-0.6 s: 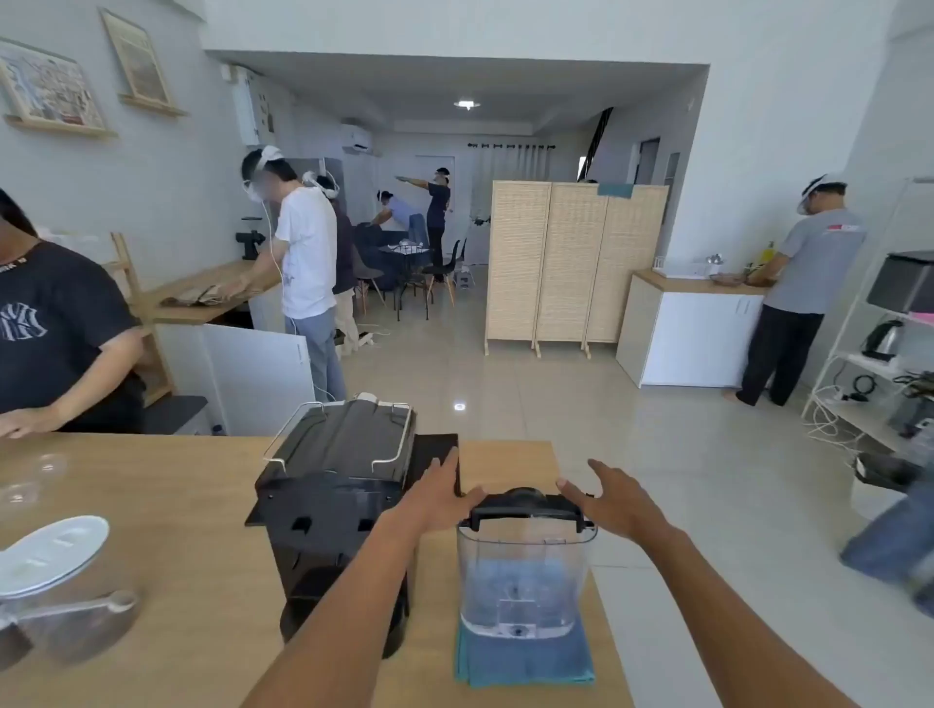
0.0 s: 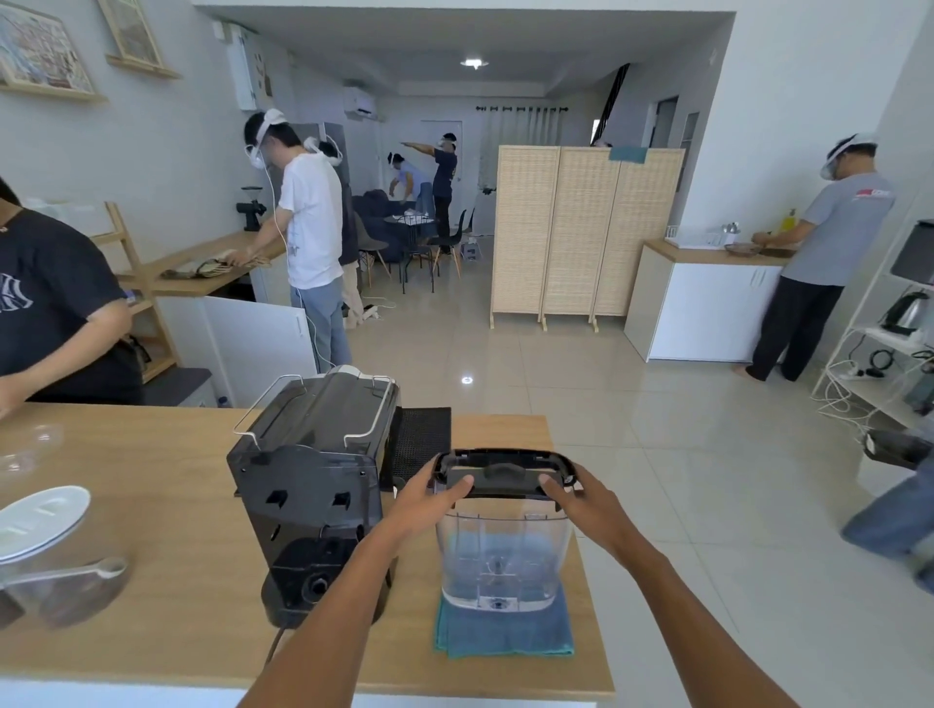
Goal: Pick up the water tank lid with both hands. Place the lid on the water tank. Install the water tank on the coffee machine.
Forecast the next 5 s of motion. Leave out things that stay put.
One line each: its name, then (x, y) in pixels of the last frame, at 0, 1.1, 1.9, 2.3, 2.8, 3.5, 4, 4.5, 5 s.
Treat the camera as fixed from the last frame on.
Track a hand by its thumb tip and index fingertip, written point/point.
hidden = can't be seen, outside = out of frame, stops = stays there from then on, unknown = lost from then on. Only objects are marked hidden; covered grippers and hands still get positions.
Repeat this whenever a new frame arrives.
black water tank lid: (504, 473) (508, 479) (506, 495) (493, 489) (401, 475) (289, 465) (296, 474) (303, 478) (319, 479)
clear plastic water tank: (502, 550) (502, 550) (502, 550) (496, 553) (402, 554) (271, 537) (272, 538) (275, 541) (302, 545)
left hand: (473, 477)/(459, 456) (448, 455)/(456, 462) (490, 522)/(435, 452) (474, 514)/(424, 451) (364, 519)/(311, 452) (242, 496)/(200, 436) (247, 499)/(218, 441) (249, 510)/(216, 450) (243, 574)/(207, 502)
right hand: (540, 477)/(549, 465) (555, 465)/(564, 439) (528, 528)/(567, 460) (518, 520)/(561, 455) (421, 512)/(487, 437) (291, 503)/(347, 431) (285, 522)/(346, 445) (289, 525)/(366, 454) (304, 571)/(391, 501)

